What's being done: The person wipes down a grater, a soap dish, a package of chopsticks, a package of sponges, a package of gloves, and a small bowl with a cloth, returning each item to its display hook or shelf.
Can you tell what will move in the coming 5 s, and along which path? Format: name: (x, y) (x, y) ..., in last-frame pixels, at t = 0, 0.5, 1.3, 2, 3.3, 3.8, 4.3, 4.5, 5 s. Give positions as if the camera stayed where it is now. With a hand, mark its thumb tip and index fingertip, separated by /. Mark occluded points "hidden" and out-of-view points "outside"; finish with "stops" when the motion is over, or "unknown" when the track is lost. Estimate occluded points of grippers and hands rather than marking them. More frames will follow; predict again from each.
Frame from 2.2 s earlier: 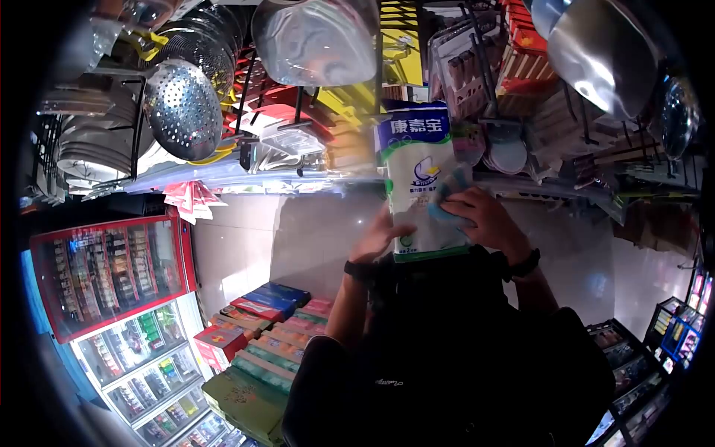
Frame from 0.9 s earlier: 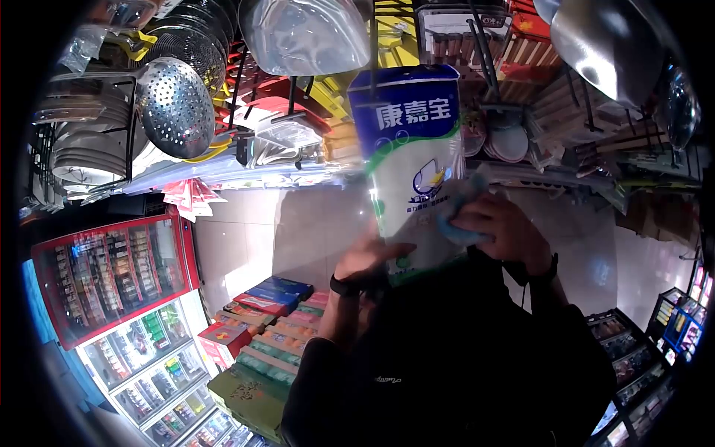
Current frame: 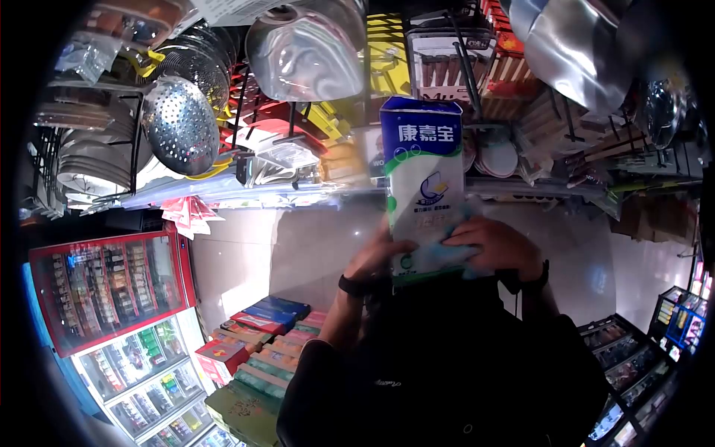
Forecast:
white, blue and green package: (426, 190) (425, 207) (390, 203) (387, 179) (387, 143) stops
blue striped cloth: (458, 246) (463, 203) (425, 217) (458, 237) (457, 240) (457, 239) (457, 236) (457, 233) (449, 225)
yellow rubber glove package: (341, 160) (341, 160) (341, 160) (341, 160) (341, 160) (346, 161) (344, 162) (338, 159) (339, 187)
left hand: (412, 247)/(407, 204) (416, 246)/(421, 215) (387, 233)/(386, 200) (375, 203)/(381, 197) (333, 171)/(318, 168) (332, 166)/(334, 160) (337, 170)/(339, 157) (335, 175)/(333, 159) (345, 206)/(339, 187)
right hand: (473, 259)/(448, 242) (475, 222)/(458, 197) (437, 244)/(416, 233) (468, 244)/(454, 219) (462, 251)/(457, 221) (466, 250)/(459, 220) (467, 247)/(458, 217) (468, 245)/(457, 214) (461, 236)/(448, 210)

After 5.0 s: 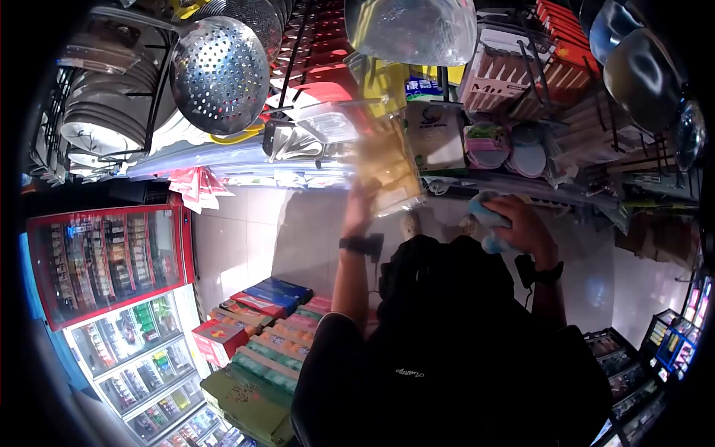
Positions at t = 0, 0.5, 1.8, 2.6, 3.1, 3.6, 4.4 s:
blue striped cloth: (487, 218) (489, 215) (475, 195) (490, 216) (501, 225) (472, 212) (505, 214)
yellow rubber glove package: (388, 165) (396, 163) (466, 199) (497, 177) (479, 176) (474, 179) (479, 185)
left hand: (375, 189)/(370, 169) (383, 175)/(388, 161) (441, 216)/(446, 181) (444, 227)/(453, 188) (435, 225)/(438, 184) (439, 222)/(444, 184) (432, 228)/(429, 180)
right hand: (498, 230)/(487, 202) (499, 228)/(489, 200) (481, 225)/(467, 201) (487, 259)/(473, 238) (517, 235)/(508, 211) (481, 249)/(461, 226) (488, 202)/(487, 170)

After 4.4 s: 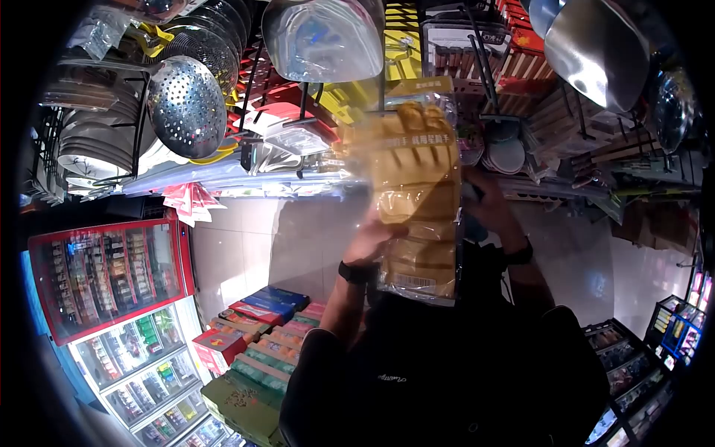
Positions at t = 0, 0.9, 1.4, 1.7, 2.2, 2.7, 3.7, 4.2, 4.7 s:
blue striped cloth: (473, 215) (433, 218) (448, 150) (418, 153) (442, 210) (419, 201) (470, 224) (440, 201) (454, 218)
yellow rubber glove package: (418, 190) (405, 178) (414, 193) (416, 201) (401, 185) (400, 176) (417, 193) (410, 188) (391, 181)
left hand: (398, 232)/(394, 185) (403, 204)/(413, 195) (403, 203)/(414, 180) (399, 206)/(416, 190) (381, 204)/(396, 186) (384, 199)/(399, 175) (412, 187)/(391, 154) (426, 221)/(422, 179) (382, 179)/(395, 166)
right hand: (455, 203)/(451, 171) (446, 249)/(421, 230) (455, 178)/(444, 145) (432, 190)/(406, 164) (454, 231)/(435, 208) (431, 232)/(409, 213) (457, 211)/(447, 172) (440, 210)/(434, 175) (456, 227)/(446, 199)

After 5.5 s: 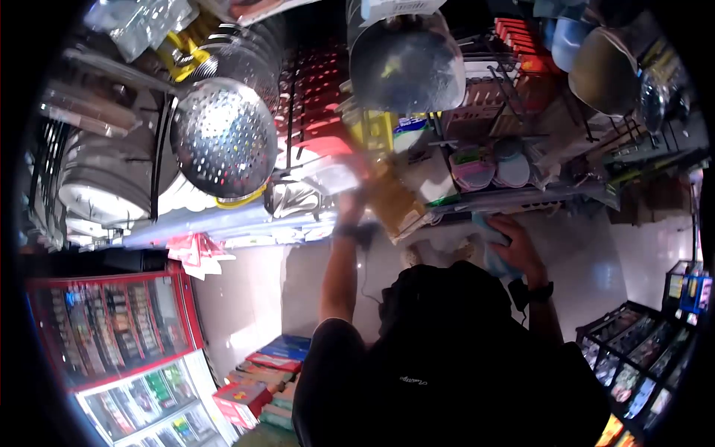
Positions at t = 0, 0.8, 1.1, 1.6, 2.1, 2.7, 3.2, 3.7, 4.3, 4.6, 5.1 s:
blue striped cloth: (492, 240) (482, 258) (485, 258) (511, 257) (570, 240) (590, 234) (583, 226) (560, 208) (585, 222) (597, 232) (593, 248)
yellow rubber glove package: (391, 196) (377, 195) (365, 182) stops
round white pad with pink rim: (513, 170) (513, 170) (513, 170) (513, 170) (513, 170) (509, 170) (531, 201) (546, 207) (560, 214) (563, 216) (574, 225)
left hand: (364, 186)/(365, 178) (367, 186)/(364, 174) (394, 197)/(394, 185) (450, 205)/(451, 195) (512, 199)/(506, 192) (516, 180)/(509, 174) (528, 210)/(523, 204) (547, 230)/(543, 208) (546, 233)/(540, 201) (552, 231)/(543, 204) (561, 228)/(547, 195)
right hand: (492, 245)/(489, 219) (480, 258)/(481, 234) (483, 260)/(484, 234) (506, 258)/(508, 233) (569, 247)/(570, 224) (592, 240)/(590, 219) (583, 229)/(582, 207) (564, 234)/(563, 210) (595, 220)/(593, 195) (610, 226)/(601, 206) (592, 248)/(592, 214)

